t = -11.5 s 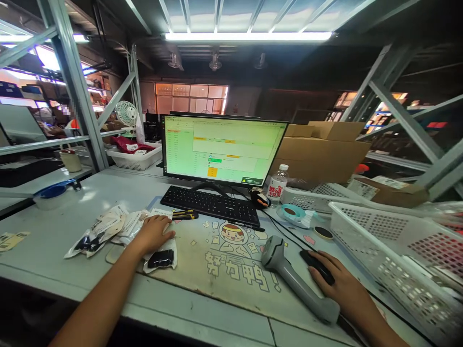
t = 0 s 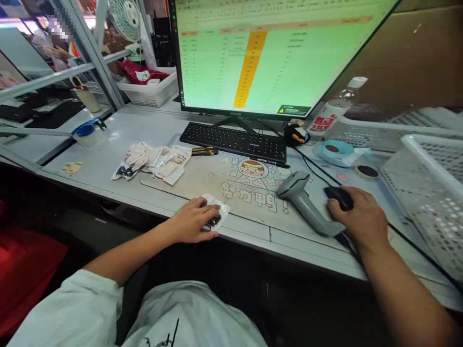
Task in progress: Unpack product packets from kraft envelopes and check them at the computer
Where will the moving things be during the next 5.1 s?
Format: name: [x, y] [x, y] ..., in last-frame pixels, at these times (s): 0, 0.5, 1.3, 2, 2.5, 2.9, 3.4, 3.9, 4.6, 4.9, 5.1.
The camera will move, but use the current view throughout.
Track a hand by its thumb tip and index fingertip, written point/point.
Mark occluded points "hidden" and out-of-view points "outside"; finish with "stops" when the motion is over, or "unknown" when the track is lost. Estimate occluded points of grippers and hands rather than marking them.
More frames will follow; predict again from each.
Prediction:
white packet with black contents: [213, 214] [215, 217] [221, 198] [227, 193] [225, 201] stops
black computer mouse: [339, 199] [341, 200] [344, 199] [352, 206] [344, 206] [340, 202] [339, 205] [348, 197] stops
left hand: [217, 237]/[219, 219] [210, 233]/[216, 230] [218, 186]/[215, 185] [236, 213]/[239, 203] [230, 230]/[231, 214] [229, 230]/[231, 216] [229, 229]/[230, 216] [232, 232]/[234, 216] [231, 233]/[232, 217] [230, 232]/[234, 216] [227, 228]/[234, 216]
right hand: [333, 197]/[339, 187] [334, 196]/[341, 187] [338, 194]/[347, 183] [242, 194]/[240, 190] [345, 197]/[352, 187] [331, 204]/[342, 190] [330, 203]/[336, 191] [335, 201]/[336, 188] [337, 202]/[337, 190] [340, 201]/[337, 190] [342, 200]/[339, 190]

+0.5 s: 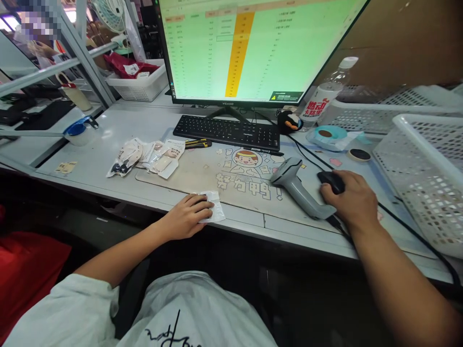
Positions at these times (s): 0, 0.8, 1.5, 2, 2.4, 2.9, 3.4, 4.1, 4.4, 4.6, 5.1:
white packet with black contents: [209, 207] [213, 187] [221, 183] [219, 191] stops
black computer mouse: [331, 182] [334, 181] [339, 186] [334, 188] [330, 185] [329, 187] [337, 179] [338, 181] [338, 183] stops
left hand: [205, 222]/[211, 219] [208, 175]/[206, 175] [229, 202]/[232, 191] [224, 218]/[224, 203] [223, 218]/[225, 205] [223, 217]/[224, 205] [226, 220]/[228, 205] [226, 221]/[227, 206] [225, 220]/[228, 205] [221, 217]/[228, 205] [219, 215]/[229, 205]
right hand: [325, 179]/[332, 170] [328, 177]/[337, 166] [235, 183]/[234, 179] [334, 179]/[342, 169] [322, 187]/[332, 173] [321, 186]/[327, 174] [325, 184]/[326, 171] [327, 185]/[327, 173] [331, 183]/[328, 173] [332, 183]/[330, 173] [334, 183]/[332, 173]

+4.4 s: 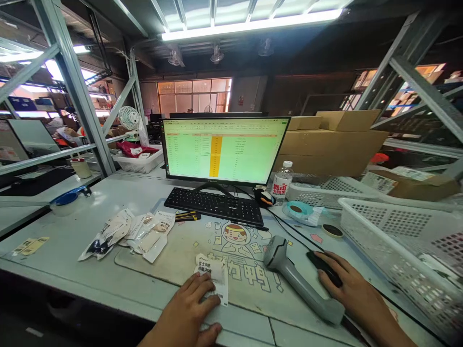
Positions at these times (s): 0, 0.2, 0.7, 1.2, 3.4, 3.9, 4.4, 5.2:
white printed packet with dark contents: [103, 239] [103, 239] [103, 239] [103, 239] [103, 239] [106, 234] [160, 263] [193, 281]
left hand: [220, 331]/[221, 302] [215, 325]/[221, 303] [211, 321]/[222, 304] [245, 230]/[243, 219] unknown

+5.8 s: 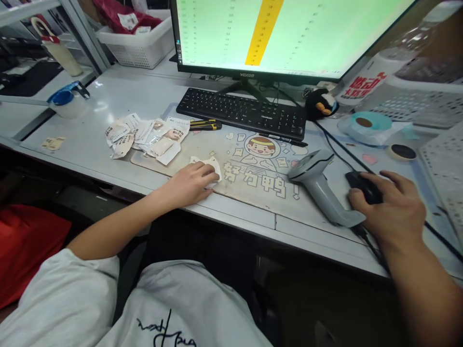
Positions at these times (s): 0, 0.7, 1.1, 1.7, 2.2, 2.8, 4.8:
left hand: [212, 186]/[218, 180] [210, 181]/[214, 178] [209, 180]/[211, 182] [206, 176]/[216, 178] [214, 178]/[214, 180] [260, 148]/[256, 145] unknown
right hand: [351, 185]/[361, 173] [349, 187]/[361, 172] [346, 189]/[360, 172] [365, 185]/[365, 172] stops

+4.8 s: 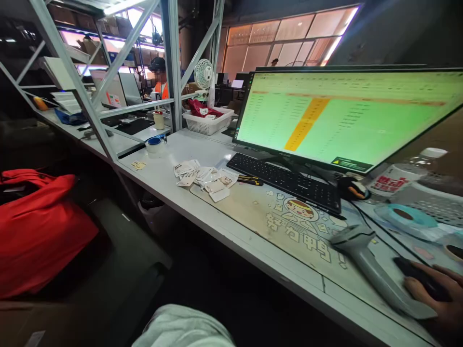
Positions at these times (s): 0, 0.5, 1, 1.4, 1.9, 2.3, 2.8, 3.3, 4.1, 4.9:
white printed product packet: [185, 170] [185, 170] [187, 160] [269, 225] [268, 235] [270, 232] [270, 240] [270, 240] [266, 238] [258, 236]
black computer mouse: hidden hidden [427, 282] [428, 284] [426, 286] [440, 281] [433, 285] stops

